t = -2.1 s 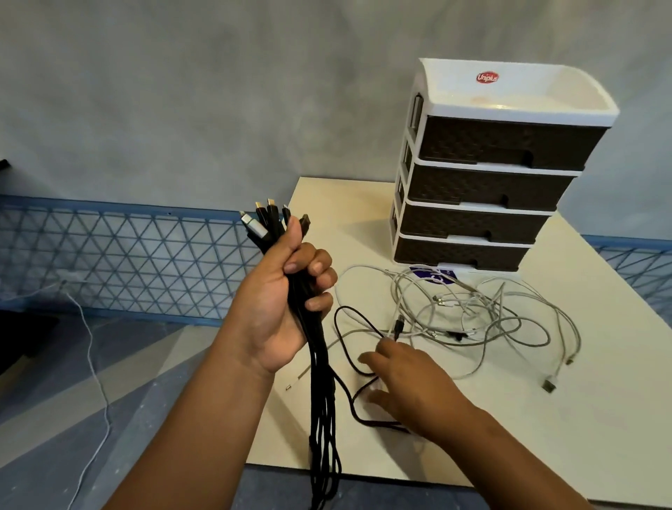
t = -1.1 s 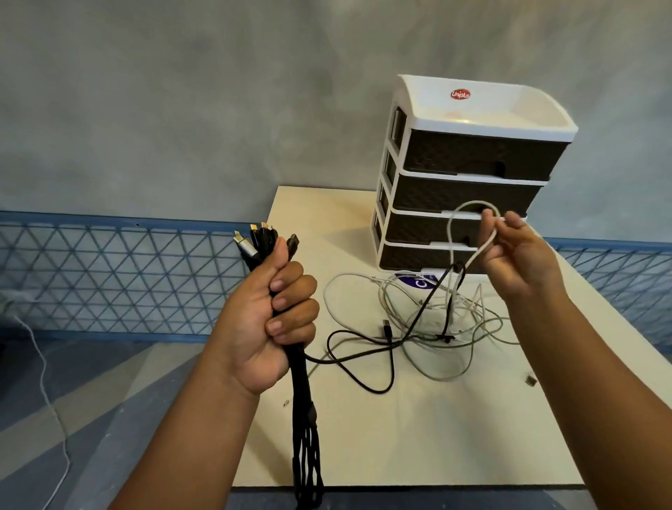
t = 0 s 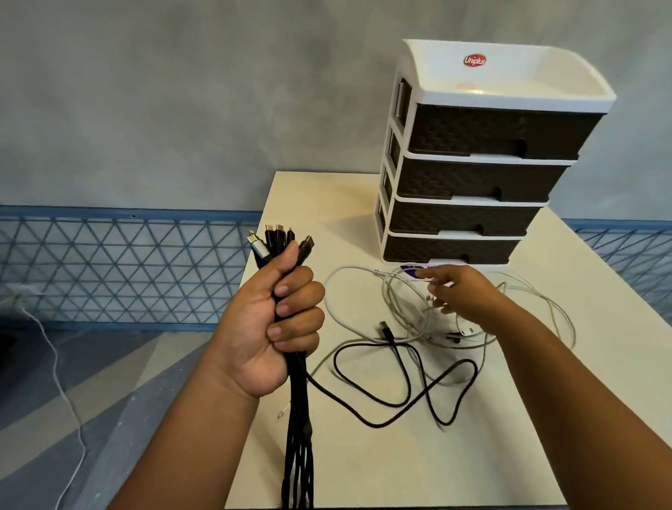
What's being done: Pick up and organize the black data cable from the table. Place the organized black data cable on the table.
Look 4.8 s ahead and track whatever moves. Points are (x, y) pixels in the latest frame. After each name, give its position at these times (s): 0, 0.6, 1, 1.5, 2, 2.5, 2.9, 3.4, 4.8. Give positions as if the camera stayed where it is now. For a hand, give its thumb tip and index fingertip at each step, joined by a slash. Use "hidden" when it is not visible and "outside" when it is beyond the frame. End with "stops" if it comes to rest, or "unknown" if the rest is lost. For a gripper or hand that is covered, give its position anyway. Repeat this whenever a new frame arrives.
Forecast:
bundle of black data cables: (298, 394) (301, 402) (348, 445) outside outside outside outside outside (382, 409)
left hand: (298, 246)/(282, 295) (303, 245)/(282, 296) (337, 240)/(316, 305) (484, 325)/(476, 432) (597, 479)/outside outside outside (256, 400)/outside (105, 404)/(124, 466)
right hand: (429, 288)/(417, 277) (378, 389)/(384, 401) (389, 459)/(405, 483) (467, 446)/(464, 434) outside outside outside outside (425, 418)/(441, 430)

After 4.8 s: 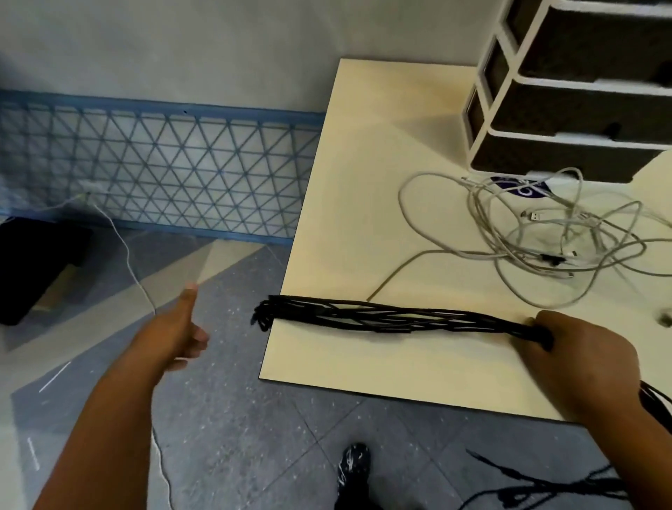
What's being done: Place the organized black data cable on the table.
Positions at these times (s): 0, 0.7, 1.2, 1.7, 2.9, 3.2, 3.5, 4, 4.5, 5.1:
bundle of black data cables: (462, 321) (513, 316) (539, 318) (588, 325) outside outside outside outside outside outside
off-white cable with black tie: (514, 258) (514, 258) (513, 249) (555, 246) stops
left hand: (191, 282)/(211, 338) (404, 248)/(399, 248) (450, 205)/(452, 195) (557, 250)/(552, 245) (517, 288)/(489, 321) (522, 292)/(491, 319) (522, 297)/(489, 319) (512, 301)/(492, 330) (523, 311)/(493, 330) (567, 319)/(502, 313)
right hand: (513, 334)/(533, 347) (512, 334)/(539, 348) (515, 339)/(534, 343) (513, 336)/(529, 337) outside outside outside outside outside outside

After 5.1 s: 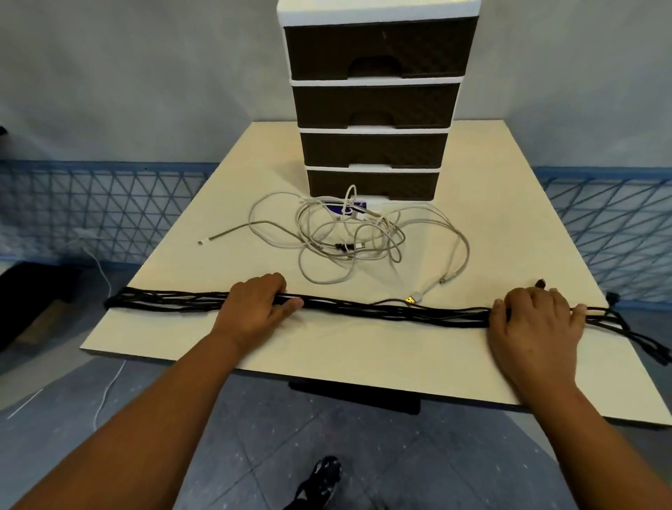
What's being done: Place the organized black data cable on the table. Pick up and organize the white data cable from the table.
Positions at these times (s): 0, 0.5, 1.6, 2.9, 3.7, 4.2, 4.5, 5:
bundle of black data cables: (368, 310) (367, 309) (407, 276) stops
white USB data cable: (446, 226) (446, 226) (439, 220) (521, 35) outside outside outside (405, 10)
off-white cable with black tie: (326, 248) (326, 248) (326, 248) (326, 248) (326, 248) (349, 197) (360, 179) (360, 118)
tangled white cables: (341, 228) (341, 228) (341, 228) (337, 227) (312, 172) (328, 177) (346, 173) (357, 114)
left hand: (299, 295)/(278, 298) (291, 285)/(278, 296) (354, 235)/(359, 207) (359, 145)/(345, 138) outside (362, 85)/(366, 95) (357, 64)/(362, 70) outside
right hand: (507, 305)/(516, 315) (497, 301)/(507, 303) (441, 261)/(436, 258) outside outside outside outside outside

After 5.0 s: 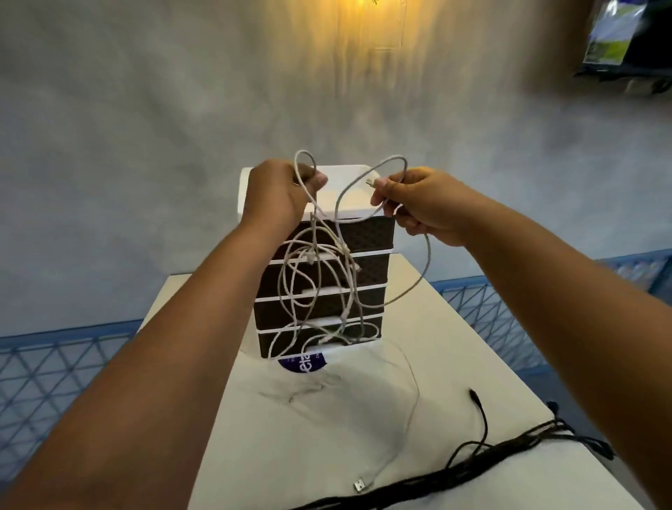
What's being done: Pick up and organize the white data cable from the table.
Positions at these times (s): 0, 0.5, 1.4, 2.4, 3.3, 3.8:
white USB data cable: (352, 216) (331, 239) (368, 274) outside outside outside
off-white cable with black tie: (320, 289) (339, 356) (319, 484) (319, 484) (319, 484) (303, 464)
tangled white cables: (315, 284) (318, 362) (323, 390) stops
left hand: (321, 168)/(316, 173) (306, 193)/(308, 207) (305, 246)/(322, 263) outside (264, 412)/(294, 423) (231, 340)/(259, 363)
right hand: (377, 180)/(371, 206) (352, 217)/(346, 235) (401, 249)/(386, 266) outside outside (316, 422)/(326, 443)

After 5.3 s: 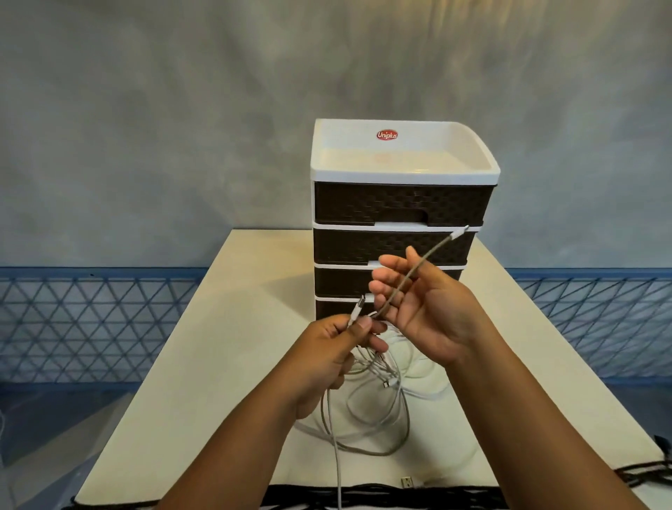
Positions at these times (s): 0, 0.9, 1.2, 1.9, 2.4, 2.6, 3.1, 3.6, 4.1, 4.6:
white USB data cable: (334, 436) (328, 412) (307, 423) (343, 425) (316, 430) (311, 430) (308, 443) (322, 491) outside outside
off-white cable with black tie: (388, 305) (351, 340) (341, 346) (238, 307) (303, 239) (303, 241) (303, 253) (326, 286) outside outside
tangled white cables: (378, 379) (378, 379) (378, 379) (378, 379) (374, 353) (376, 340) (375, 379) stops
left hand: (366, 315)/(382, 329) (287, 232)/(314, 257) (237, 220)/(257, 242) (313, 208)/(318, 249) (269, 210)/(278, 248) (265, 215)/(274, 252) (265, 227)/(276, 261) (282, 255)/(300, 296) (485, 443)/outside outside
right hand: (404, 251)/(377, 258) (336, 345)/(346, 369) (383, 338)/(378, 353) (342, 357)/(330, 328) (397, 235)/(389, 259) (412, 159)/(398, 188) (423, 133)/(407, 154) (452, 179)/(430, 212) outside outside

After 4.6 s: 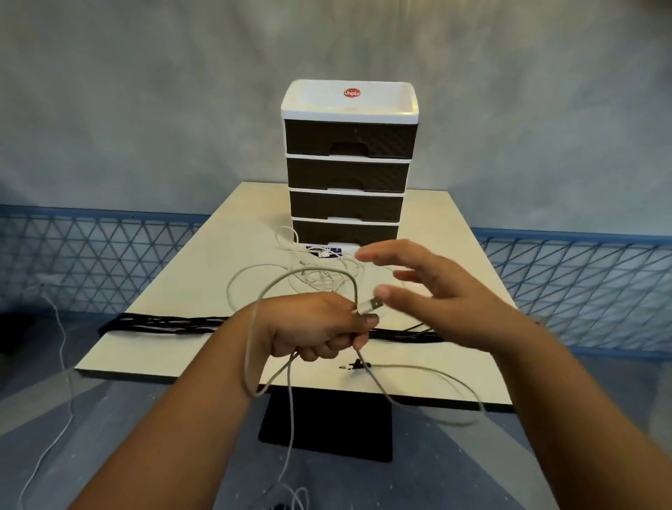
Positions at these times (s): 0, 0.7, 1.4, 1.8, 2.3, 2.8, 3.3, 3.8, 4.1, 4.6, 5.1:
white USB data cable: (291, 421) (325, 400) (346, 388) (320, 331) (273, 283) (283, 250) (275, 242) (272, 235) (287, 244) (274, 228) (271, 253)
off-white cable with black tie: (352, 347) (381, 332) (349, 387) (324, 330) (285, 282) (287, 250) (275, 244) (273, 239) (284, 241) (272, 224) (271, 250)
thin white USB cable: (402, 289) (402, 289) (402, 289) (402, 289) (371, 308) (357, 189) (298, 204) (348, 178) (349, 159) (291, 172) (334, 184)
left hand: (379, 319)/(358, 343) (314, 243)/(322, 263) (344, 227)/(320, 258) (267, 140)/(266, 181) (265, 149)/(268, 165) (296, 138)/(312, 162) (261, 115)/(276, 136) (253, 107)/(244, 129) (299, 126)/(316, 159) (293, 126)/(274, 136) (324, 160)/(307, 175)
right hand: (374, 285)/(357, 256) (396, 339)/(389, 354) (316, 348)/(314, 345) (321, 341)/(316, 338) (372, 301)/(370, 303) (345, 153)/(336, 158) (287, 205)/(289, 215) (372, 148)/(371, 170) (296, 113)/(293, 115) (314, 205)/(308, 208) (363, 237)/(366, 240)

